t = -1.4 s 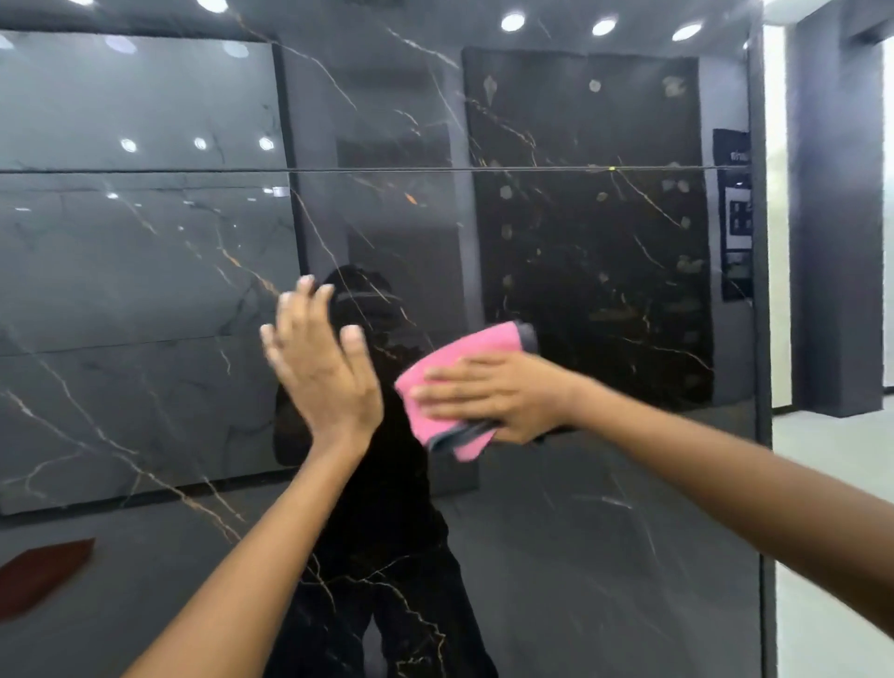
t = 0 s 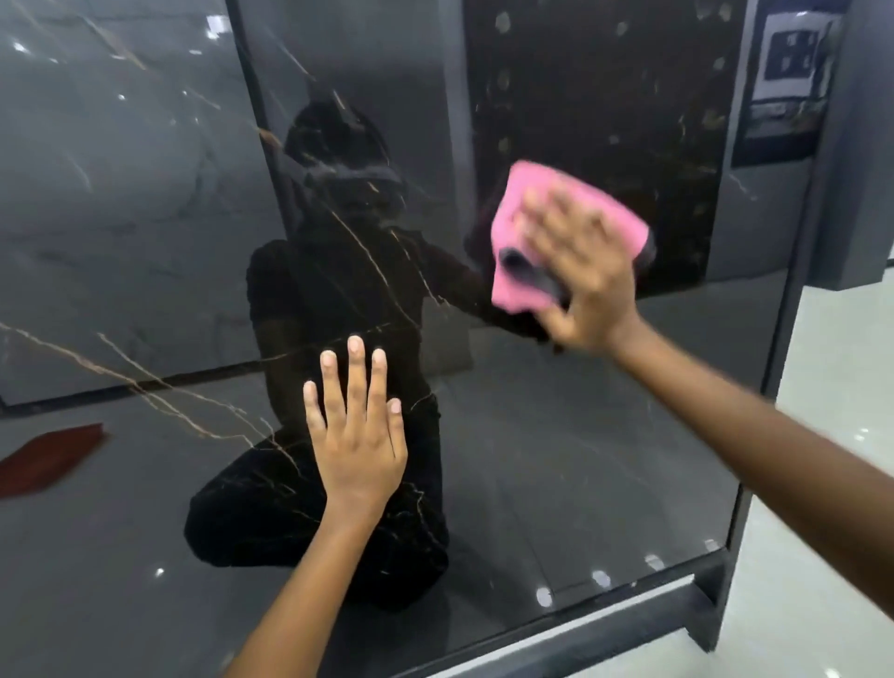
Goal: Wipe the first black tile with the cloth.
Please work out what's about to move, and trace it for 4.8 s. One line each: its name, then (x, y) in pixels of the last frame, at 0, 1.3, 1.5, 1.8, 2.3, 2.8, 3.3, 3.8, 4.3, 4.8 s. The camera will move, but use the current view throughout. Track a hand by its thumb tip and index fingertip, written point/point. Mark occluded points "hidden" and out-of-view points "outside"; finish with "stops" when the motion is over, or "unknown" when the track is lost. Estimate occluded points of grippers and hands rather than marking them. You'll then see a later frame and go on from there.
pink cloth with black trim: (566, 238) (497, 610) (530, 553) (575, 585) (628, 570) (634, 413) (636, 329) (617, 265) (594, 208) (629, 77)
left hand: (388, 397)/(367, 347) (422, 530)/(407, 483) (422, 523)/(410, 481) (459, 524)/(447, 489) (459, 530)/(447, 497) (464, 430)/(458, 389) (441, 350)/(423, 292) (438, 306)/(432, 261) (420, 140)/(396, 58) (420, 143)/(396, 61)
right hand: (533, 270)/(528, 209) (518, 621)/(468, 611) (528, 567)/(496, 549) (554, 597)/(583, 556) (616, 549)/(652, 552) (620, 421)/(674, 378) (636, 338)/(666, 282) (595, 293)/(584, 235) (599, 203)/(592, 138) (608, 115)/(595, 47)

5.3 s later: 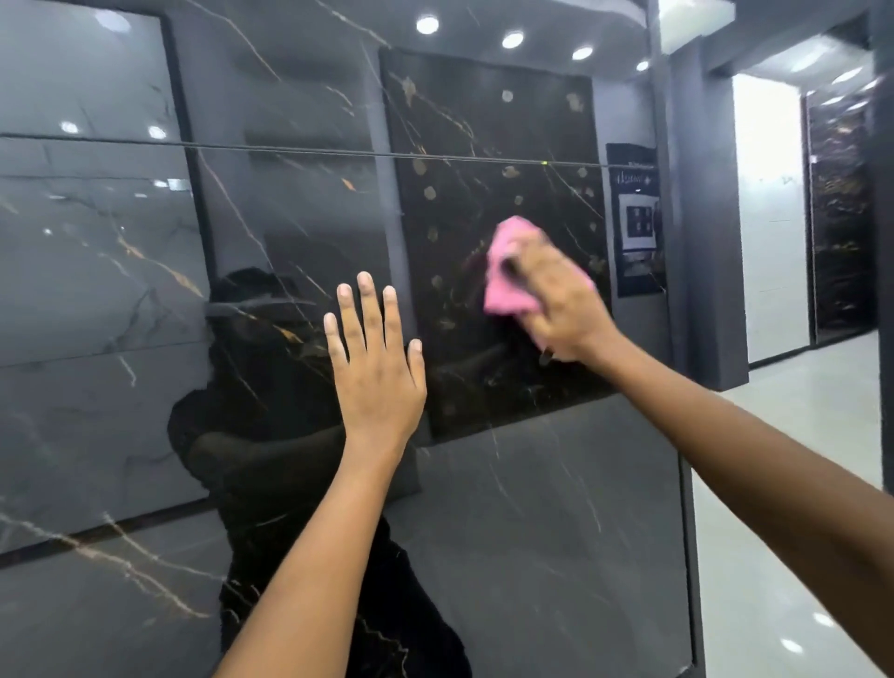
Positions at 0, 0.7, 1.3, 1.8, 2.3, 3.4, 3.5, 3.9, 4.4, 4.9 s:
pink cloth with black trim: (531, 270) (586, 271) (539, 237) (610, 233) (661, 308) (581, 363) (587, 510) (618, 366) (657, 376) (672, 408)
left hand: (407, 336)/(375, 283) (412, 338)/(378, 285) (416, 308)/(392, 274) (476, 282)/(451, 232) (503, 320)/(490, 267) (500, 326)/(484, 277) (512, 359)/(491, 310) (531, 462)/(513, 419) stops
right hand: (541, 281)/(535, 233) (575, 240)/(610, 238) (518, 233)/(532, 186) (572, 253)/(579, 208) (650, 294)/(670, 270) (562, 415)/(554, 372) (569, 540)/(546, 505) (604, 384)/(609, 344) (651, 399)/(672, 365) (660, 417)/(689, 379)

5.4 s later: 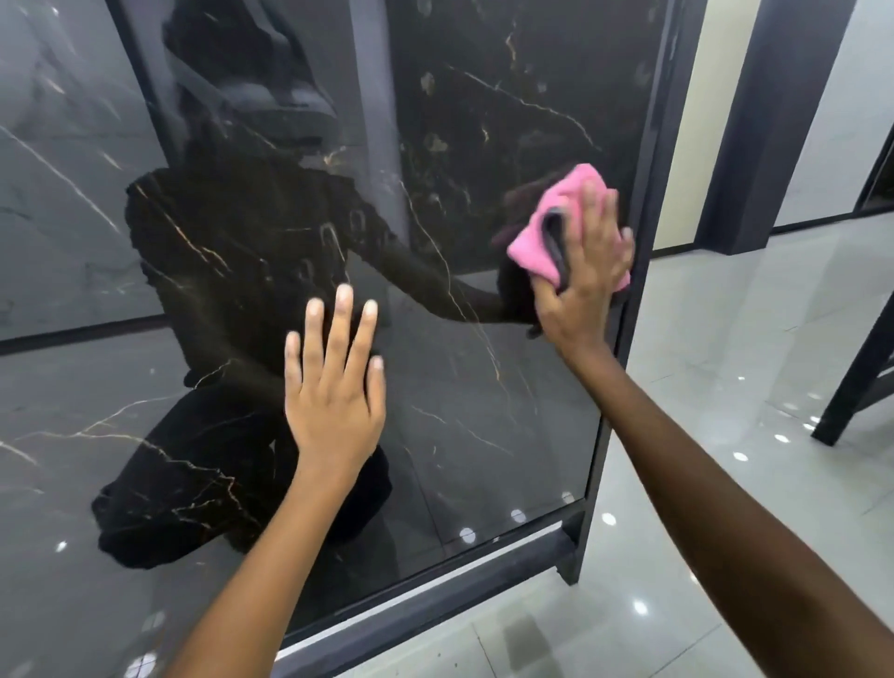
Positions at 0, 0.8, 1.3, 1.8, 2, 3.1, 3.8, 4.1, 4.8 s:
pink cloth with black trim: (570, 235) (488, 509) (545, 478) (560, 512) (580, 437) (569, 475) (545, 513) (461, 559) hidden
left hand: (375, 356)/(360, 305) (373, 388)/(356, 341) (398, 452)/(374, 414) (398, 453)/(376, 419) (398, 451)/(377, 419) (368, 506)/(351, 475) (368, 506)/(352, 472) (360, 518)/(349, 469) unknown
right hand: (531, 276)/(557, 218) (482, 511)/(451, 491) (520, 488)/(548, 445) (542, 498)/(569, 474) (557, 439)/(604, 417) (550, 472)/(595, 455) (528, 487)/(560, 506) (444, 544)/(484, 548) unknown

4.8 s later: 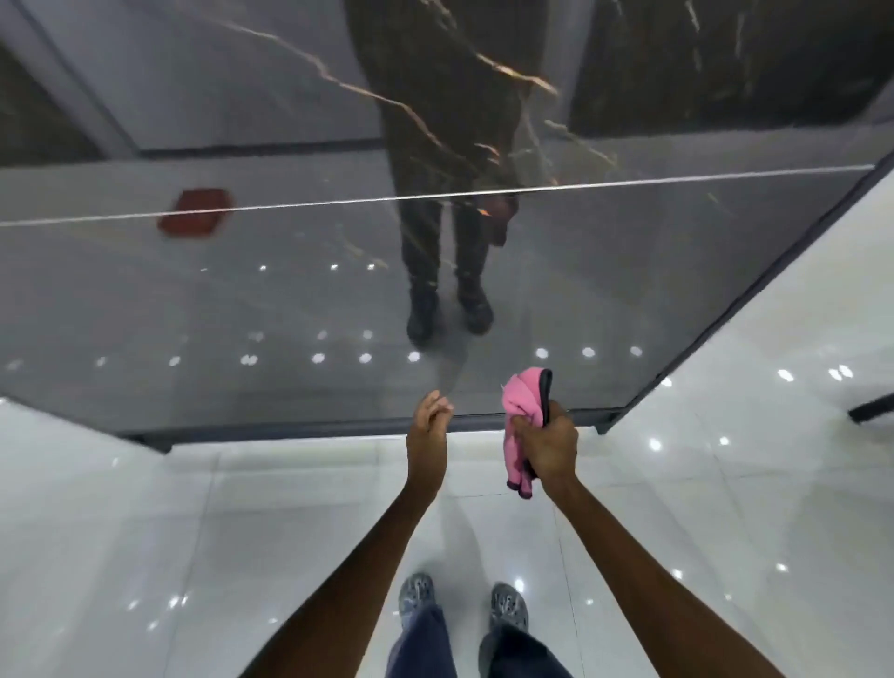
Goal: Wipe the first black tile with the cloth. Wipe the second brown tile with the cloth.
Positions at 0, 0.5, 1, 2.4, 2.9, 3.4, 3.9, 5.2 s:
pink cloth with black trim: (525, 426) (272, 659) outside outside outside hidden hidden hidden
left hand: (441, 415)/(440, 402) outside outside outside unknown
right hand: (515, 424)/(521, 417) (257, 651)/(255, 646) outside outside outside unknown

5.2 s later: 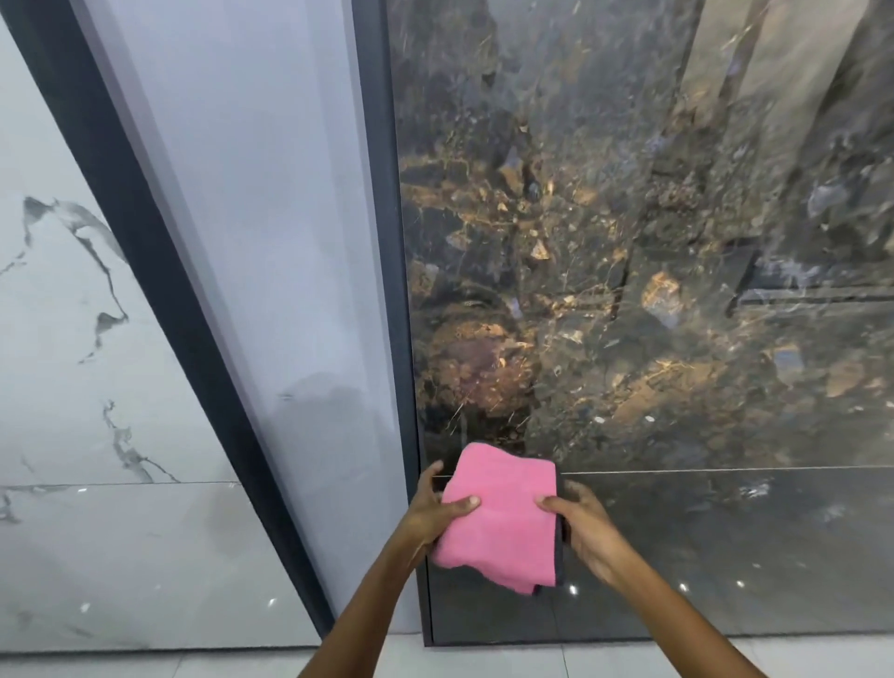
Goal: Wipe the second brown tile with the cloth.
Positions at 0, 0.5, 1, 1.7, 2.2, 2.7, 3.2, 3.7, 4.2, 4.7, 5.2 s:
pink cloth with black trim: (500, 517) (502, 521) (508, 516) (512, 502) (520, 499) (548, 472) (597, 182) (515, 44) outside (483, 55) (445, 196)
left hand: (485, 501)/(466, 472) (478, 520)/(477, 481) (485, 502)/(484, 486) (494, 457)/(498, 456) (486, 434)/(514, 451) (478, 447)/(490, 446) (417, 119)/(386, 87) outside outside outside outside
right hand: (535, 502)/(545, 474) (520, 547)/(519, 503) (526, 506)/(539, 492) (529, 491)/(518, 453) (495, 513)/(523, 438) (527, 470)/(559, 408) (556, 184)/(635, 84) (473, 91)/outside (498, 0)/outside (478, 100)/(433, 28) (459, 203)/(404, 190)

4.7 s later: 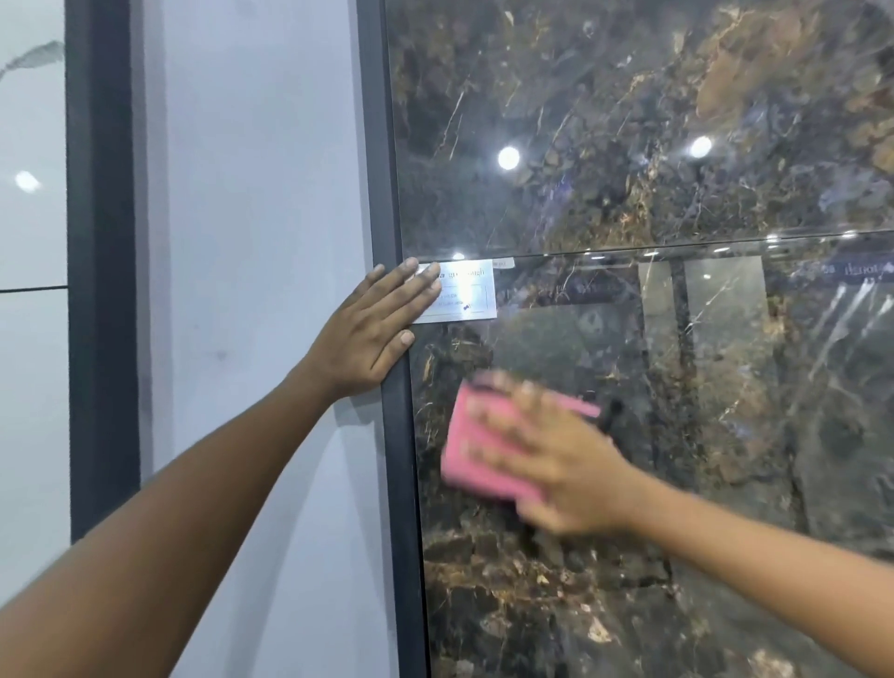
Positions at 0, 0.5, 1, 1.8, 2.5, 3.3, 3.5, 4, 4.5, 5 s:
pink cloth with black trim: (503, 442) (477, 575) (520, 598) (559, 516) (582, 650) outside outside outside outside outside
left hand: (412, 321)/(432, 277) (413, 323)/(434, 281) (462, 387)/(474, 326) (463, 407)/(479, 349) (475, 468)/(464, 401) (461, 552)/(460, 498) (463, 554)/(460, 499) outside/(468, 655) outside/(472, 677) outside/(475, 675)
right hand: (501, 473)/(456, 429) (493, 580)/(430, 572) (549, 617)/(486, 636) (552, 538)/(521, 486) (587, 636)/(541, 602) outside outside outside outside outside

